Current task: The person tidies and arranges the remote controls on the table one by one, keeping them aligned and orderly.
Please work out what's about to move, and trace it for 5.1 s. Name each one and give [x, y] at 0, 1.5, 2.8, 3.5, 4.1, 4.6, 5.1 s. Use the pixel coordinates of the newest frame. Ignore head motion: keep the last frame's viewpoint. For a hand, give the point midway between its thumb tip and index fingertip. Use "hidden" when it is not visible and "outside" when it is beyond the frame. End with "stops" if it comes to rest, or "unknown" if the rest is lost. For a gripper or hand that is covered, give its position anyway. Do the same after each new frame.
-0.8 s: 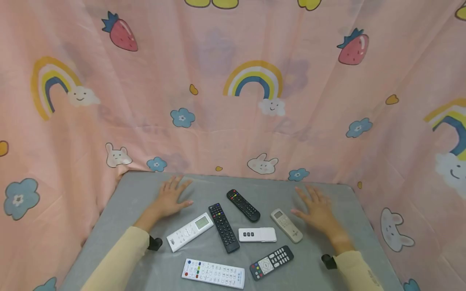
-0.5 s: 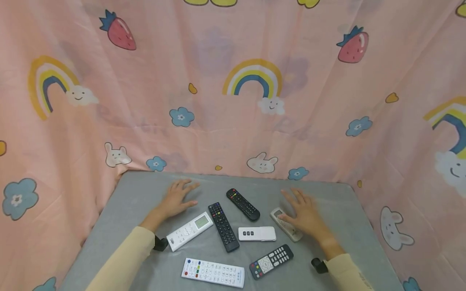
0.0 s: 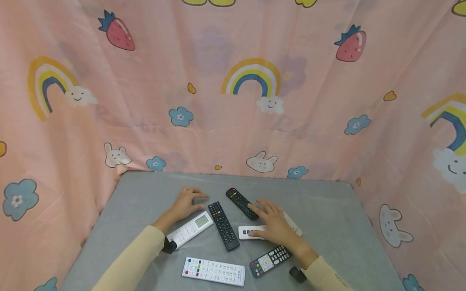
long rectangular black remote: [224, 226] [224, 226] [219, 214] [206, 200] [196, 194] stops
left hand: [214, 200] [217, 205] [217, 195] [207, 179] [199, 176] stops
right hand: [256, 218] [238, 235] [233, 226] [216, 211] [206, 206] stops

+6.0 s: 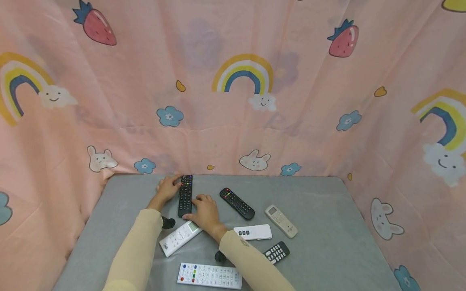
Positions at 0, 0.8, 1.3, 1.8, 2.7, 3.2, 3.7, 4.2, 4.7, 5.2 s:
white remote with LCD screen: [181, 236] [181, 236] [181, 236] [181, 236] [183, 236] [184, 235] [184, 233] [189, 230] [193, 226] [197, 223]
left hand: [189, 177] [188, 178] [185, 182] [178, 211] [177, 244] [175, 245] [176, 242] [182, 240] [186, 238] [189, 234]
right hand: [196, 207] [196, 206] [201, 207] [210, 216] [208, 219] [207, 221] [209, 218] [213, 215] [218, 211] [220, 205]

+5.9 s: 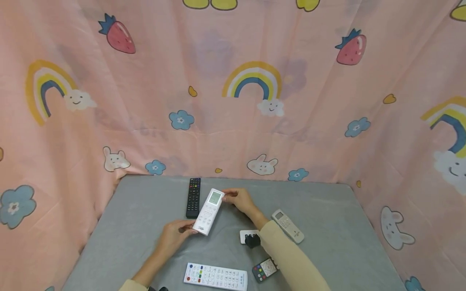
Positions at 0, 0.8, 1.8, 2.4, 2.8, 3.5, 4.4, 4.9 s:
white remote with LCD screen: [209, 212] [211, 197] [211, 192] [210, 193] [211, 193] [210, 194] [215, 195] [215, 195]
left hand: [203, 226] [209, 215] [213, 213] [212, 214] [213, 214] [212, 213] [224, 204] [236, 194]
right hand: [228, 194] [227, 182] [227, 180] [226, 182] [225, 183] [225, 182] [247, 186] [264, 200]

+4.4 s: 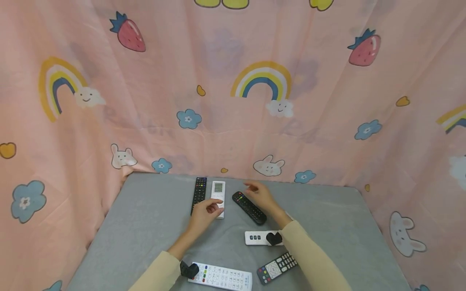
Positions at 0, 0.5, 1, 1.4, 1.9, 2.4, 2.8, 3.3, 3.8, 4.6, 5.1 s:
rounded black remote: [250, 208] [250, 208] [250, 208] [251, 208] [250, 208] [251, 205] [247, 205] [242, 202] [238, 199] [235, 201] [235, 201]
left hand: [230, 205] [242, 194] [244, 195] [244, 197] [244, 198] [245, 193] [244, 191] [243, 187] stops
right hand: [252, 187] [270, 202] [270, 213] [269, 216] [268, 217] [267, 215] [261, 216] [253, 215] [247, 214] stops

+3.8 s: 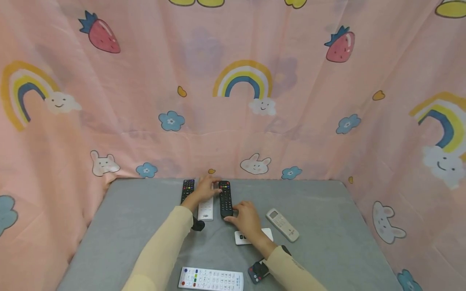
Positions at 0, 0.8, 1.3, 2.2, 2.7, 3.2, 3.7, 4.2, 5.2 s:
small white three-button remote: [251, 237] [251, 237] [251, 237] [251, 237] [251, 237] [254, 237] [254, 237] [254, 237] [251, 225]
left hand: [228, 184] [227, 186] [227, 186] [233, 179] [242, 227] [243, 238] [244, 238] [244, 237] [241, 218]
right hand: [236, 213] [233, 215] [232, 215] [239, 199] [269, 224] [275, 234] [275, 234] [274, 234] [271, 229]

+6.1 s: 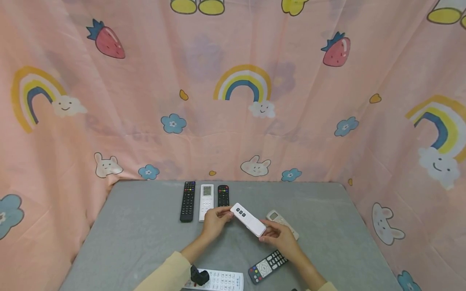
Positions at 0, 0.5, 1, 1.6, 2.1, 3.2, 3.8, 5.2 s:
small white three-button remote: [248, 220] [247, 219] [246, 207] [242, 200] [241, 201] [236, 210] [239, 204] [238, 204]
left hand: [239, 210] [241, 206] [240, 194] [239, 186] [239, 187] [242, 193] [241, 190] [242, 189]
right hand: [266, 228] [263, 227] [260, 217] [254, 210] [251, 211] [246, 220] [250, 215] [260, 209]

